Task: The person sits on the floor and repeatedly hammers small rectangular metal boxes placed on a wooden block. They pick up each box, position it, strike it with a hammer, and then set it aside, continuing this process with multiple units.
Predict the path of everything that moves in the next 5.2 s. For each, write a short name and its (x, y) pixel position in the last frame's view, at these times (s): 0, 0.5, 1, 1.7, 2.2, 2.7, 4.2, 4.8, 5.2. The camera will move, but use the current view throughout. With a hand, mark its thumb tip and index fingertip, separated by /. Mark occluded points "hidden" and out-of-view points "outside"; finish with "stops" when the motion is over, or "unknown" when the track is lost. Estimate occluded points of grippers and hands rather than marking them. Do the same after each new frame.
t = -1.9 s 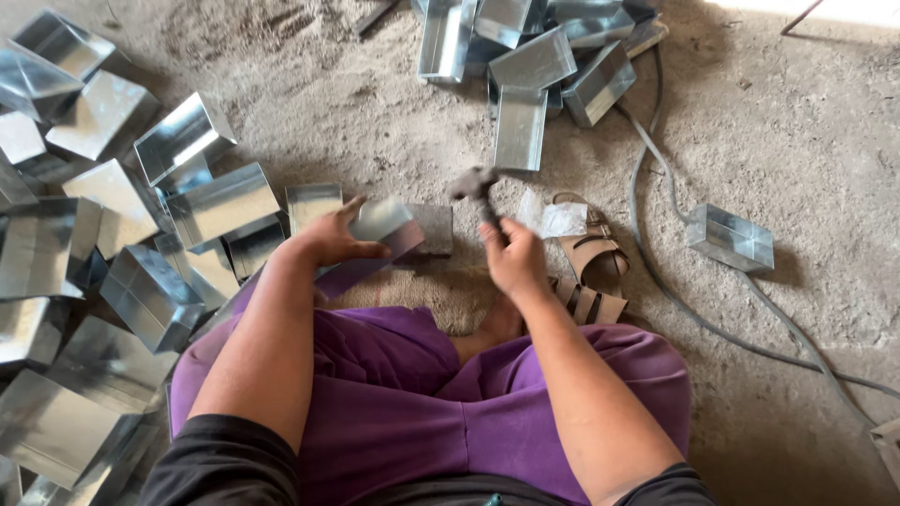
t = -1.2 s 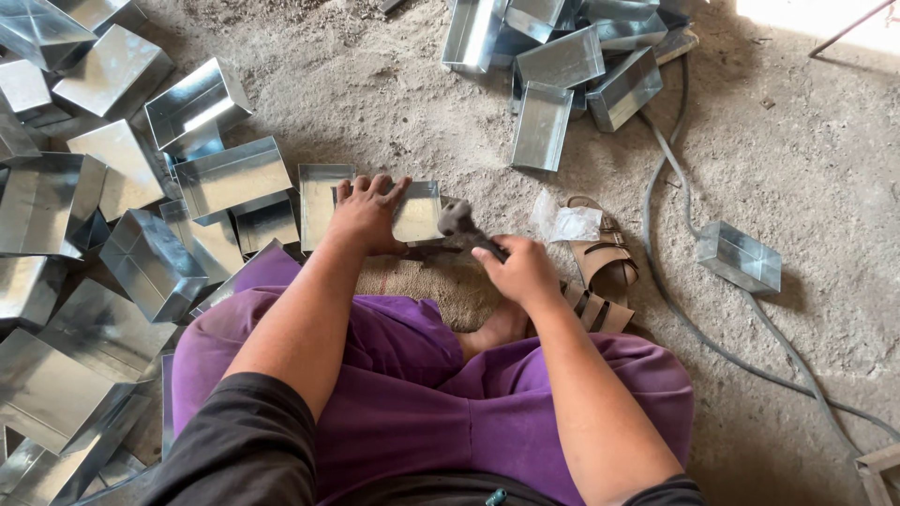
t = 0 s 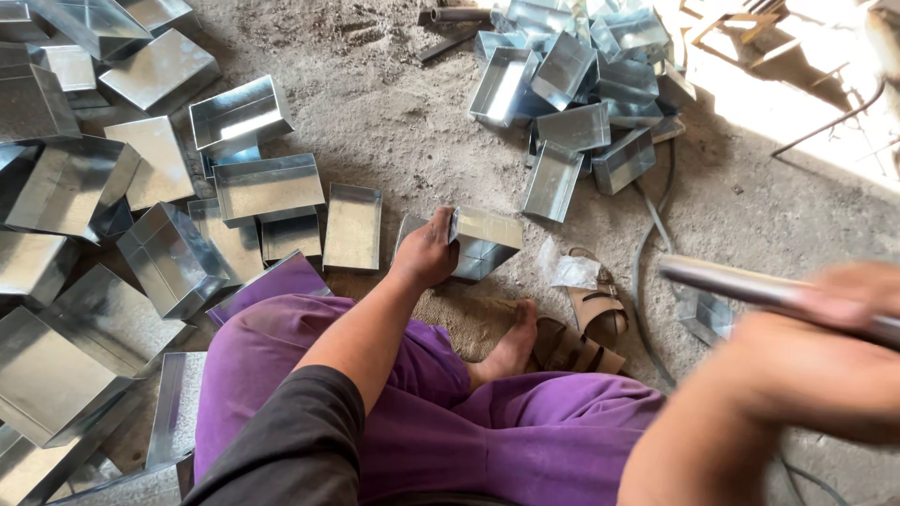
ball-peen hammer: (802, 298) (581, 231) (542, 270) (470, 270) (468, 273) (483, 274) (515, 187) (595, 262) (577, 263)
rectangular sheet-metal box: (481, 243) (481, 240) (419, 236) (434, 206) (421, 217) (421, 216) (462, 240) (431, 242) (425, 247)
left hand: (452, 239)/(450, 209) (451, 236)/(449, 207) (433, 228)/(432, 183) (401, 216)/(399, 214) (392, 222)/(393, 215) (390, 233)/(387, 195) (440, 223)/(448, 209) (428, 228)/(444, 225) (423, 222)/(423, 216)
right hand: (892, 304)/(842, 292) (563, 252)/(560, 240) (530, 290)/(535, 279) (478, 293)/(489, 269) (475, 298)/(483, 276) (485, 298)/(494, 283) (504, 223)/(507, 216) (574, 280)/(575, 274) (563, 285)/(565, 278)

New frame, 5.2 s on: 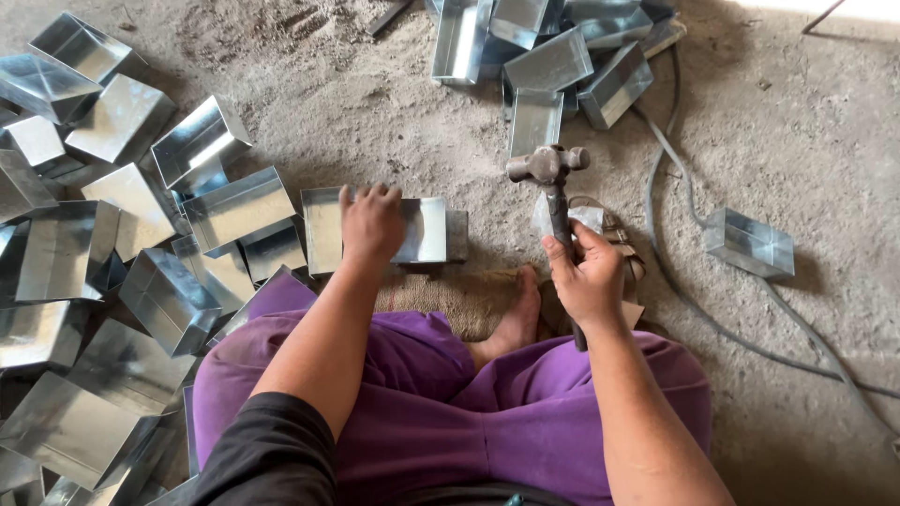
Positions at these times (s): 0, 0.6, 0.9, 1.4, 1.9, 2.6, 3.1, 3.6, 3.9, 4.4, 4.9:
ball-peen hammer: (557, 211) (561, 215) (558, 217) (568, 208) (731, 241) (550, 142) (544, 215) (480, 229) (504, 224) (493, 244) (476, 251)
rectangular sheet-metal box: (408, 229) (414, 237) (394, 242) (406, 225) (456, 215) (467, 215) (402, 221) (398, 219) (402, 235) (405, 230) (402, 227)
left hand: (397, 204)/(397, 198) (398, 242)/(416, 187) (369, 224)/(365, 210) (413, 207)/(413, 203) (422, 210)/(421, 193) (430, 206)/(429, 195) (404, 211)/(415, 208) (407, 212)/(417, 207) (403, 212)/(402, 192) (414, 276)/(407, 189) (409, 271)/(403, 187)
right hand: (546, 238)/(549, 229) (549, 238)/(550, 224) (545, 243)/(547, 225) (555, 244)/(557, 233) (774, 258)/(761, 220) (528, 213)/(528, 183) (534, 247)/(541, 228) (491, 259)/(498, 243) (506, 257)/(513, 245) (500, 264)/(499, 255) (495, 273)/(496, 260)

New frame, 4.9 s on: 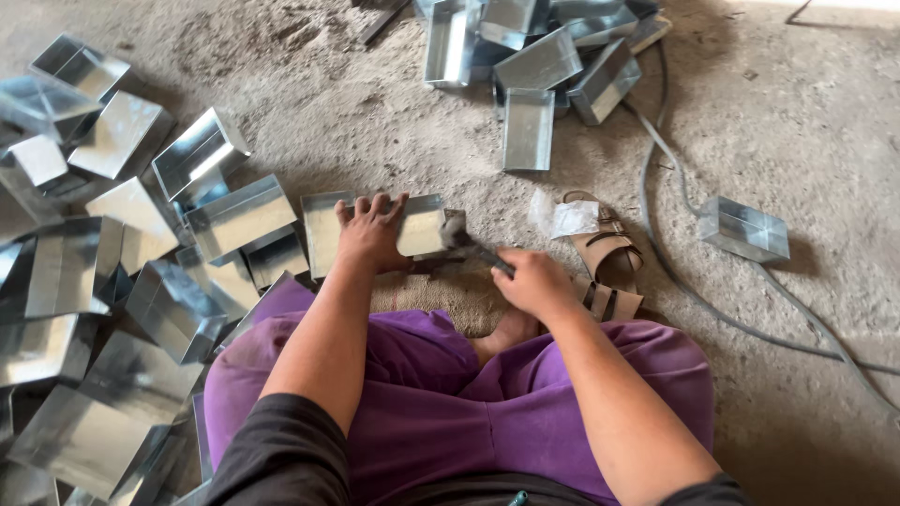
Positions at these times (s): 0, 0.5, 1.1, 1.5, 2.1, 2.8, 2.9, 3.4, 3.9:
ball-peen hammer: (477, 249) (749, 254) (475, 225) (508, 225) (512, 220) (498, 216) (495, 218) (505, 319) (463, 268)
rectangular sheet-metal box: (404, 228) (393, 245) (383, 247) (403, 225) (395, 233) (391, 224) (392, 224) (439, 256) outside
left hand: (412, 271)/(403, 188) (410, 236)/(374, 208) (404, 235)/(365, 207) (421, 270)/(394, 187) (375, 252)/(391, 192) (420, 271)/(383, 187) (411, 269)/(386, 184) (421, 311)/(454, 215) (422, 110)/(390, 46)
right hand: (497, 270)/(497, 257) (660, 256)/(682, 229) (481, 256)/(482, 251) (501, 238)/(500, 248) (505, 235)/(504, 247) (493, 239)/(501, 254) (493, 239)/(499, 254) (468, 278)/(477, 273) (464, 303)/(473, 261)

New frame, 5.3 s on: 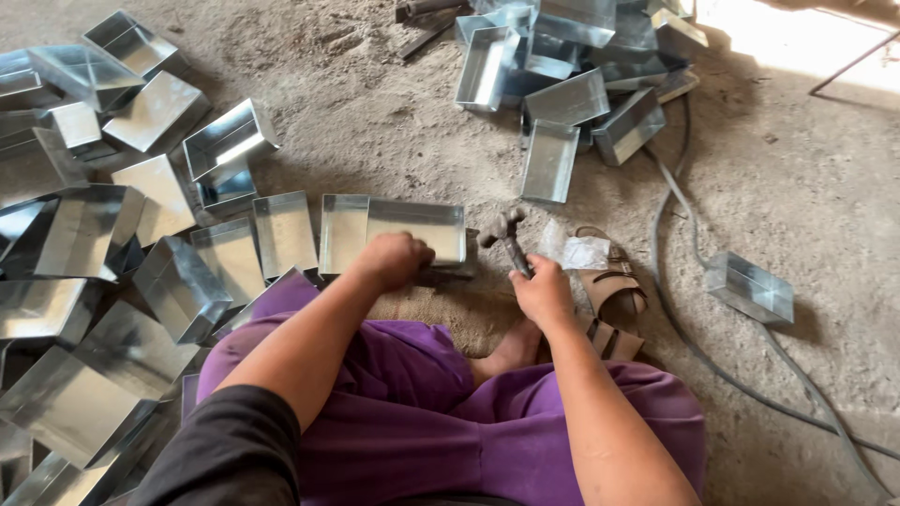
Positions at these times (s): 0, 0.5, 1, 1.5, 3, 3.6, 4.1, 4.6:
ball-peen hammer: (513, 250) (584, 252) (544, 252) (512, 261) (515, 236) (749, 275) (641, 243) (525, 250)
rectangular sheet-metal box: (416, 232) (428, 234) (431, 244) (441, 256) (413, 256) (439, 215) (440, 208) (421, 237)
left hand: (415, 263)/(421, 263) (433, 279)/(420, 196) (428, 288)/(422, 207) (422, 297)/(431, 219) (421, 256)/(392, 206) (443, 263)/(405, 184) (441, 260)/(403, 181) (419, 255)/(397, 187)
right hand: (512, 270)/(522, 270) (558, 260)/(558, 260) (539, 267)/(546, 255) (518, 266)/(518, 254) (516, 259)/(522, 243) (668, 287)/(677, 270) (597, 262)/(594, 258) (525, 269)/(536, 247)

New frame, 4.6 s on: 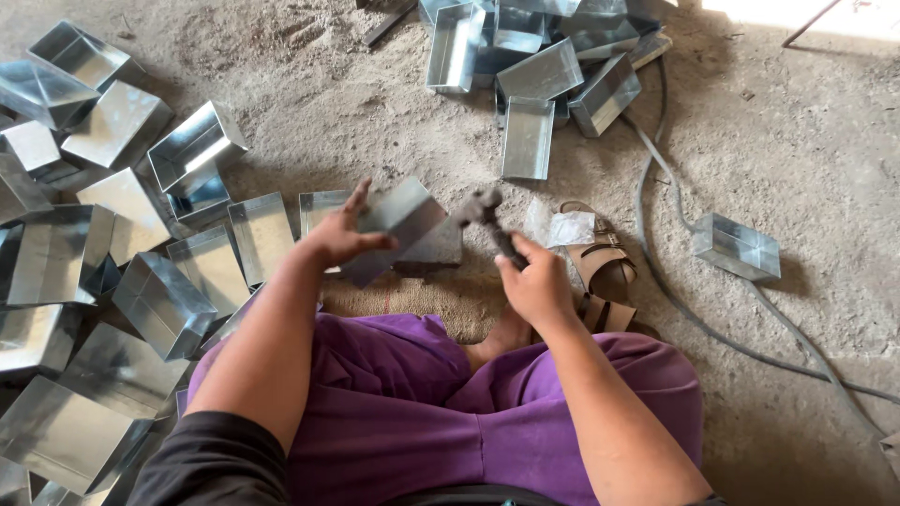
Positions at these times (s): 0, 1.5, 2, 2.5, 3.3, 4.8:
ball-peen hammer: (496, 232) (521, 218) (720, 211) (632, 93) (568, 216) (460, 254)
rectangular sheet-metal box: (390, 229) (410, 224) (443, 219) (451, 220) (379, 231) (386, 226)
left hand: (393, 248)/(364, 181) (380, 210)/(377, 190) (415, 220)/(409, 190) (420, 221)/(413, 196) (392, 221)/(409, 210) (400, 220)/(374, 184)
right hand: (499, 251)/(507, 228) (515, 243)/(519, 232) (726, 202)/(679, 203) (561, 171)/(573, 142) (554, 235)/(555, 224) (466, 271)/(470, 253)

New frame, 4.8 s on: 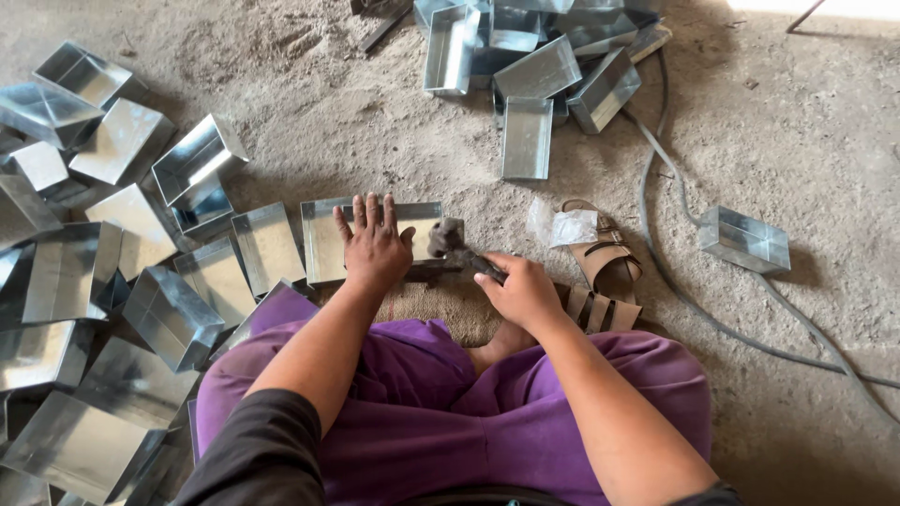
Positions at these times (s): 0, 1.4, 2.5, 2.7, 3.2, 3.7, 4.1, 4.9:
ball-peen hammer: (471, 257) (539, 228) (605, 218) (487, 245) (480, 231) (505, 223) (520, 239) (492, 237)
rectangular sheet-metal box: (397, 232) (403, 243) (401, 242) (396, 239) (395, 236) (395, 234) (417, 238) (413, 252)
left hand: (410, 226)/(384, 191) (412, 235)/(417, 227) (413, 234)/(416, 216) (407, 237)/(412, 217) (409, 229)/(414, 219) (410, 223)/(410, 206) (428, 285)/(405, 203) (406, 291)/(410, 213)
right hand: (477, 274)/(480, 257) (529, 245)/(526, 240) (565, 242)/(561, 227) (483, 262)/(490, 255) (484, 252)/(490, 240) (502, 243)/(509, 241) (517, 254)/(522, 239) (495, 256)/(498, 254)

